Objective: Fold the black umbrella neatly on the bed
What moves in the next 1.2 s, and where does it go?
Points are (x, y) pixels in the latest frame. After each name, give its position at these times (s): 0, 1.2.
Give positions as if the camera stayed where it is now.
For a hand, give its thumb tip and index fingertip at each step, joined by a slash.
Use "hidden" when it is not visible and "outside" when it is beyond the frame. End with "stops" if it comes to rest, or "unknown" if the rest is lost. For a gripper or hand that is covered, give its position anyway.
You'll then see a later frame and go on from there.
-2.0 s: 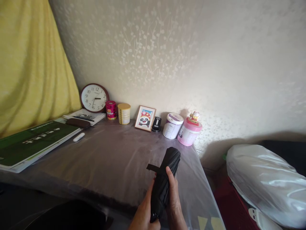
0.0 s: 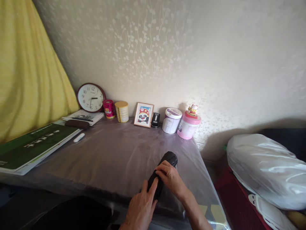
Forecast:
left hand: (150, 198)/(156, 179) (139, 205)/(153, 180)
right hand: (158, 171)/(154, 172) (177, 180)/(172, 178)

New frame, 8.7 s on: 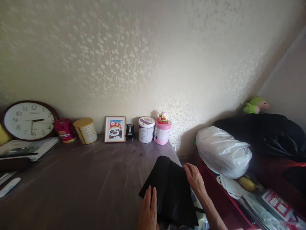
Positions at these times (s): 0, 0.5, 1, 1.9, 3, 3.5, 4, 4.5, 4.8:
left hand: (146, 216)/(155, 188) (150, 225)/(155, 189) (151, 223)/(154, 190) (152, 210)/(149, 197) (150, 220)/(154, 190) (150, 216)/(153, 188) (151, 216)/(153, 189) (151, 215)/(153, 190) (150, 215)/(154, 194)
right hand: (186, 167)/(185, 165) (181, 184)/(179, 179) (157, 171)/(159, 171) (151, 173)/(151, 168) (159, 160)/(156, 161) (187, 165)/(185, 164) (182, 177)/(180, 177) (162, 164)/(161, 162) (158, 166)/(158, 162)

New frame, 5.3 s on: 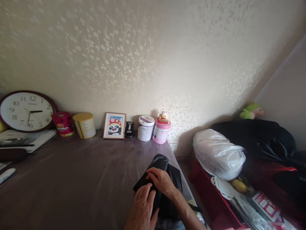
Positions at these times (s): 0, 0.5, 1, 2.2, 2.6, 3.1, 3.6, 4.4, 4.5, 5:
left hand: (153, 205)/(157, 193) (150, 206)/(156, 191) (149, 207)/(152, 193) (145, 209)/(154, 186) (145, 212)/(152, 186) (145, 211)/(150, 193) (145, 208)/(144, 195) (139, 211)/(152, 185) (138, 211)/(150, 185) (138, 209)/(147, 182)
right hand: (150, 173)/(145, 174) (159, 161)/(155, 158) (147, 184)/(141, 188) (182, 173)/(179, 175) (173, 168)/(173, 174) (157, 162)/(158, 161) (152, 166)/(150, 165) (158, 158)/(155, 156) (162, 158)/(158, 154) (171, 165)/(167, 163)

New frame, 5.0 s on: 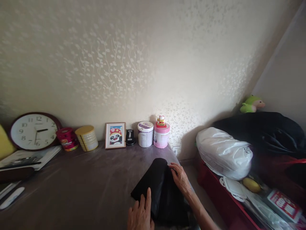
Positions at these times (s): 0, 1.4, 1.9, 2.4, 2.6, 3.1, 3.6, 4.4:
black folding umbrella: (160, 190) (158, 188) (162, 192) (160, 194) (159, 194) (156, 196) (157, 193) (160, 194)
left hand: (142, 219)/(150, 189) (143, 216)/(144, 187) (146, 223)/(143, 192) (145, 226)/(144, 193) (145, 226)/(144, 193) (145, 221)/(141, 200) (143, 217)/(153, 194) (142, 225)/(148, 194)

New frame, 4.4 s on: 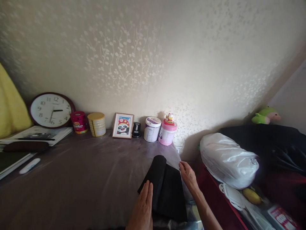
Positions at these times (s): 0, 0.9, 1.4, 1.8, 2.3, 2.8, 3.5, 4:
left hand: (143, 212)/(152, 185) (145, 216)/(151, 185) (145, 218)/(150, 189) (146, 213)/(144, 189) (145, 196)/(145, 199) (151, 206)/(155, 190) (151, 205)/(153, 182) (151, 207)/(153, 182)
right hand: (180, 164)/(178, 164) (172, 167)/(169, 169) (156, 163)/(156, 160) (152, 170)/(149, 167) (146, 192)/(142, 178) (148, 176)/(144, 175) (170, 156)/(167, 155) (176, 174)/(175, 175)

